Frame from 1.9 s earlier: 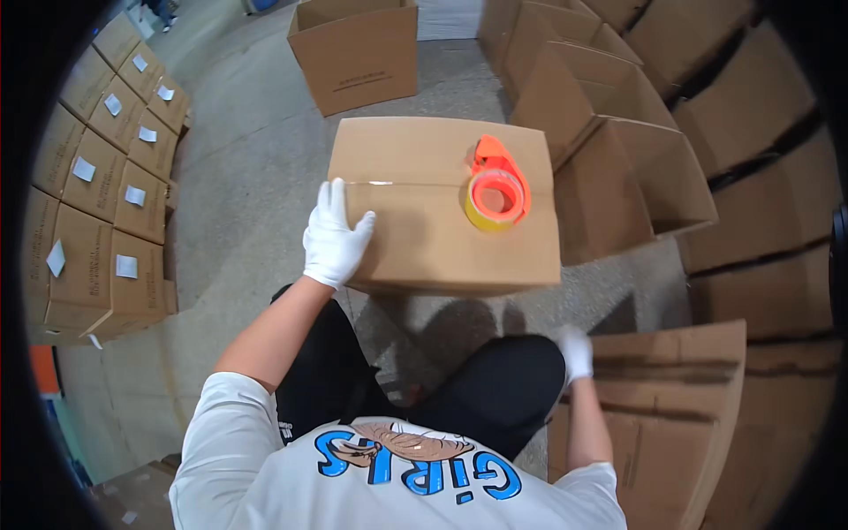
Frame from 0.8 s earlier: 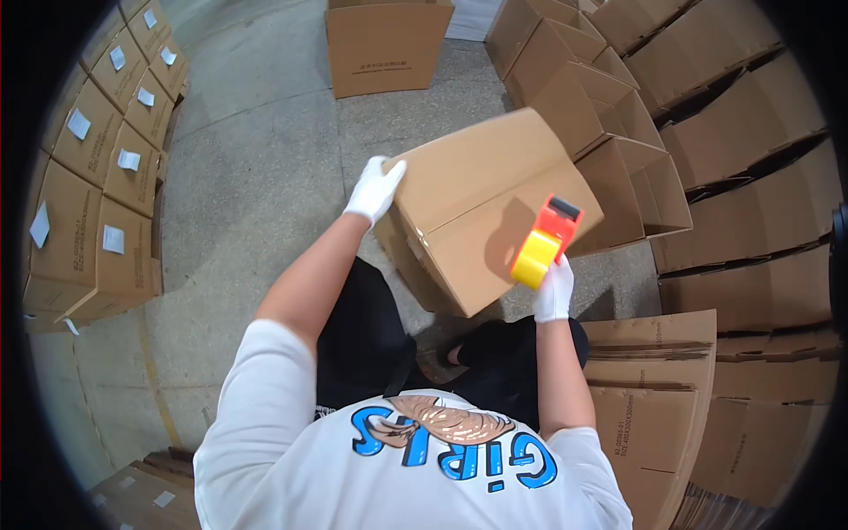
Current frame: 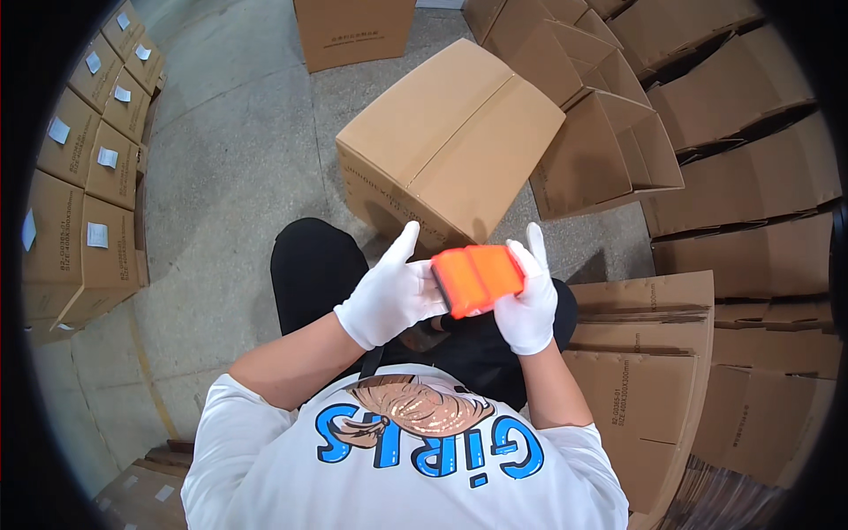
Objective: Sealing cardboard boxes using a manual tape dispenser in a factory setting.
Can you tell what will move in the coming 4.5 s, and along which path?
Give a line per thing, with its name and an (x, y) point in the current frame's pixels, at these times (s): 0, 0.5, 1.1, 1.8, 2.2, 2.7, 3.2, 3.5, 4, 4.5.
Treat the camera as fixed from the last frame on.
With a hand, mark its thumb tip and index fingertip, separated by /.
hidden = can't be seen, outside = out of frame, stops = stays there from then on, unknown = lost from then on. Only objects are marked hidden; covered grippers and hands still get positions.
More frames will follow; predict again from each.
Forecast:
orange tape dispenser: (477, 278) (489, 296) (472, 328) (552, 328) (535, 309) (535, 311) (540, 308) (531, 305) (518, 298) (514, 297)
left hand: (415, 229)/(465, 265) (413, 258)/(458, 296) (442, 311)/(442, 313) (348, 159)/(340, 168) (349, 157)/(342, 166) (350, 162)/(344, 171) (333, 146)/(326, 157) (338, 153)/(331, 164) (352, 171)/(350, 178) (339, 158)/(332, 162)
right hand: (501, 277)/(512, 249) (507, 300)/(520, 268) (483, 331)/(498, 295) (569, 340)/(577, 309) (552, 326)/(556, 290) (549, 327)/(556, 290) (556, 323)/(566, 287) (547, 321)/(555, 283) (531, 312)/(538, 277) (519, 312)/(535, 277)

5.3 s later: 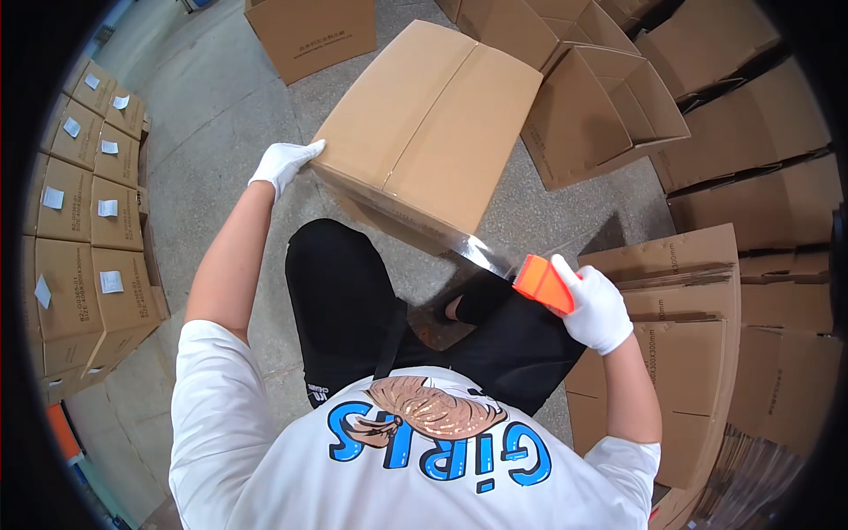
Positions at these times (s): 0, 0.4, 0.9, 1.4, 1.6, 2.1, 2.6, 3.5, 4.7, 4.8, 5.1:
orange tape dispenser: (545, 285) (484, 253) (525, 168) (464, 145) stops
brown cardboard box: (424, 139) (423, 134) (425, 129) (426, 124) (428, 125) (431, 125) (435, 126) (426, 125) (418, 128) stops
left hand: (325, 145)/(315, 153) (323, 144)/(312, 156) (323, 144)/(311, 158) (321, 139)/(312, 154) (319, 138)/(311, 154) (317, 139)/(309, 155) (319, 137)/(308, 156) (322, 139)/(310, 160) (341, 163)/(338, 110) (343, 166)/(343, 114) (329, 173)/(347, 122)
right hand: (570, 299)/(558, 259) (505, 263)/(500, 252) (522, 176)/(521, 159) (515, 185)/(497, 175) (500, 196)/(508, 196) (475, 227)/(481, 223) (479, 218)/(490, 193) (488, 223)/(510, 184) (369, 187)/(361, 155) (360, 178)/(353, 146) (369, 184)/(355, 148)

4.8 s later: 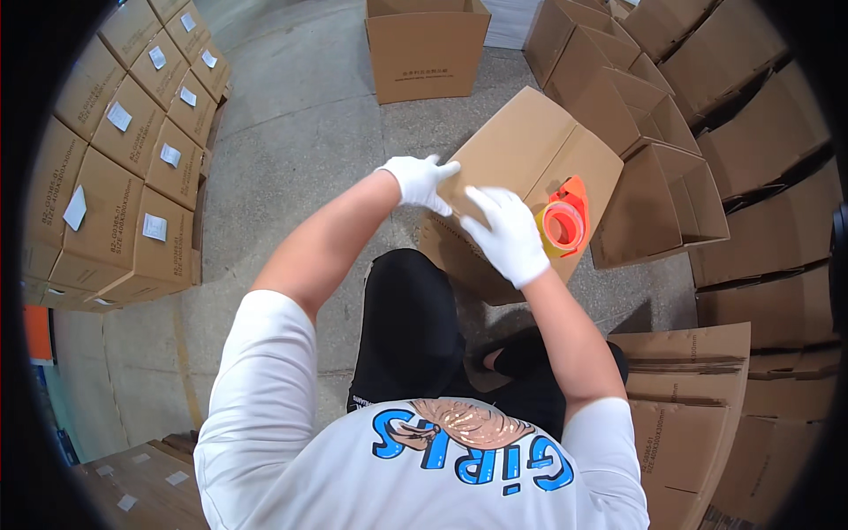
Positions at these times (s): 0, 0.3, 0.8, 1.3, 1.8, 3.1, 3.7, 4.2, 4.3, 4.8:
orange tape dispenser: (562, 220) (562, 220) (562, 220) (571, 219) (612, 257) (633, 204) (565, 268) (561, 294) (556, 310) (543, 333)
brown cardboard box: (519, 192) (522, 189) (523, 194) (527, 190) (509, 193) (521, 177) (535, 199) (513, 187) stops
left hand: (447, 207)/(455, 158) (430, 208)/(458, 167) (458, 231)/(457, 163) (448, 233)/(452, 173) (472, 279)/(444, 227) (469, 239)/(442, 220) (457, 182)/(439, 169) (498, 274)/(508, 282) (501, 276)/(521, 301) (499, 299)/(519, 329)
right hand: (471, 225)/(475, 195) (468, 230)/(467, 195) (543, 296)/(542, 273) (581, 231)/(596, 219) (609, 250)/(608, 235) (623, 212)/(623, 204) (567, 269)/(562, 263) (566, 296)/(575, 281) (567, 314)/(580, 291) (563, 341)/(570, 312)

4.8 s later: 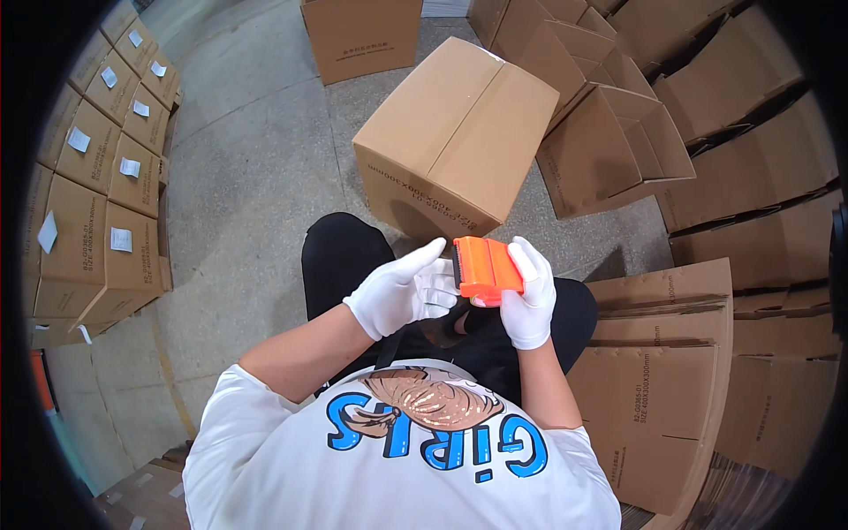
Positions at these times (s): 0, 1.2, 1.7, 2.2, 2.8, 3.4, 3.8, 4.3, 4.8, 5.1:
orange tape dispenser: (486, 270) (486, 306) (473, 290) (530, 266) (568, 252) (518, 229) (557, 224) (497, 148) (519, 151) (519, 151)
left hand: (435, 240)/(462, 270) (444, 256)/(454, 286) (432, 235)/(455, 270) (371, 166)/(376, 167) (348, 130)/(341, 136) (343, 143)/(345, 154) (350, 159)/(346, 129) (361, 178)/(386, 144) (367, 187)/(383, 145) (370, 187)/(384, 146)
right hand: (517, 282)/(515, 247) (504, 305)/(511, 274) (494, 299)/(506, 262) (556, 287)/(554, 256) (595, 286)/(586, 250) (521, 247)/(513, 230) (553, 235)/(557, 229) (506, 162)/(520, 150) (513, 247)/(521, 207) (506, 241)/(521, 205)

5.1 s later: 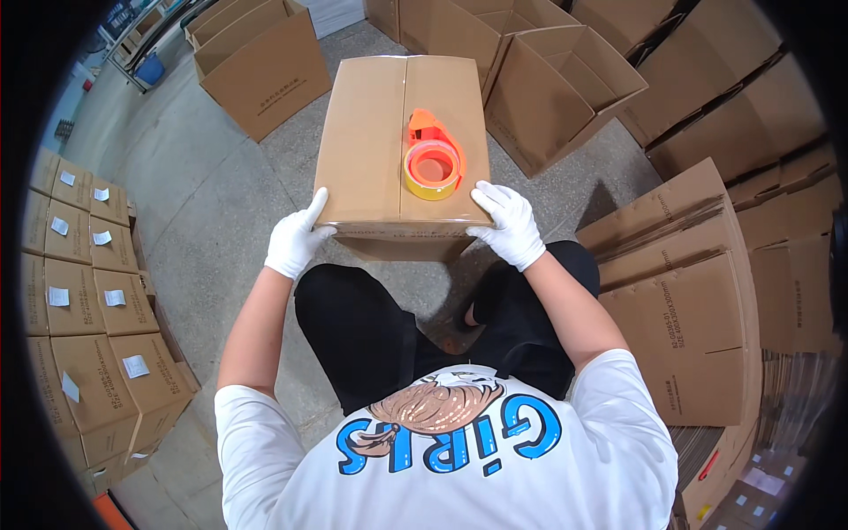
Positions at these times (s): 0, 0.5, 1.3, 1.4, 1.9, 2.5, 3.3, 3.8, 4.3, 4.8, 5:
orange tape dispenser: (432, 159) (432, 159) (432, 159) (432, 159) (432, 159) (474, 115) (425, 129) (287, 169) (690, 256) (710, 283) (719, 300)
brown cardboard box: (401, 155) (398, 153) (407, 152) (408, 153) (410, 152) (361, 149) (321, 150) (322, 89) (309, 93) (294, 85) (294, 85)
brown cardboard box: (673, 339) (673, 339) (673, 339) (673, 339) (673, 339) (673, 339) (673, 339) (673, 339) (673, 339) (700, 346) (703, 351)
left hand: (329, 233)/(324, 189) (333, 216)/(315, 185) (334, 233)/(331, 178) (335, 233)/(331, 178) (370, 227)/(338, 166) (308, 228)/(286, 180) (252, 221)/(239, 209) (316, 160)/(328, 167) (261, 126)/(248, 134) (327, 210)/(328, 203) (337, 213)/(337, 205)
right hand: (477, 233)/(477, 193) (467, 257)/(457, 222) (441, 235)/(421, 221) (470, 236)/(451, 222) (471, 229)/(490, 180) (466, 140)/(469, 123) (406, 155)/(406, 150) (302, 176)/(291, 167) (678, 269)/(683, 266) (704, 292)/(711, 288) (714, 303)/(718, 295)

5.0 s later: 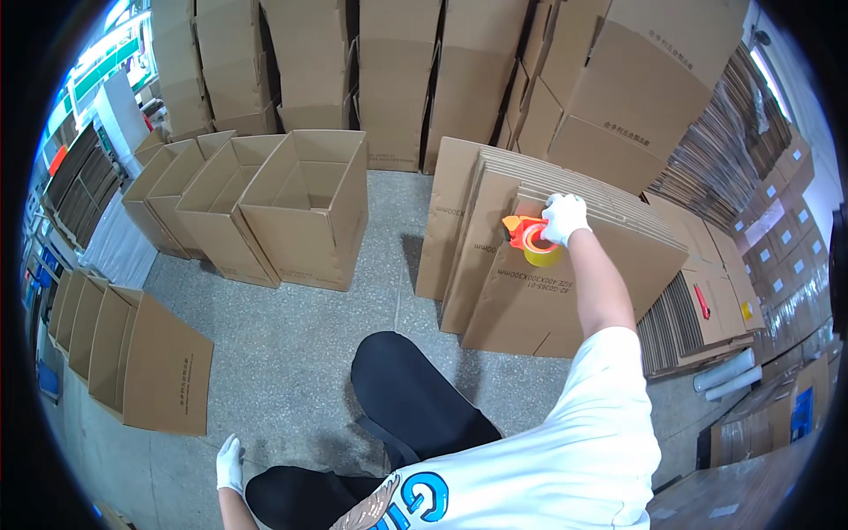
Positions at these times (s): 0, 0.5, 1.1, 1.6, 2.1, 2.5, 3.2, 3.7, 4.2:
orange tape dispenser: (533, 240) (467, 253) (193, 482) (207, 414) (312, 286) (237, 410) (260, 263) (282, 264) (233, 322)
brown cardboard box: (570, 281) (545, 297) (279, 367) (282, 375) (254, 373) (230, 391) (233, 375) (235, 343) (228, 354)
left hand: (237, 440)/(235, 433) (266, 431)/(265, 424) (155, 474)/(179, 458) (139, 447)/(179, 438) (158, 376)/(187, 388) (149, 408)/(164, 416) (172, 436)/(173, 432) (182, 427)/(178, 412) (162, 406)/(158, 397)
right hand: (548, 232)/(548, 222) (478, 247)/(490, 236) (192, 455)/(192, 443) (217, 401)/(217, 382) (322, 264)/(315, 258) (235, 367)/(220, 367) (271, 262)/(271, 265) (296, 251)/(301, 237) (253, 310)/(261, 297)

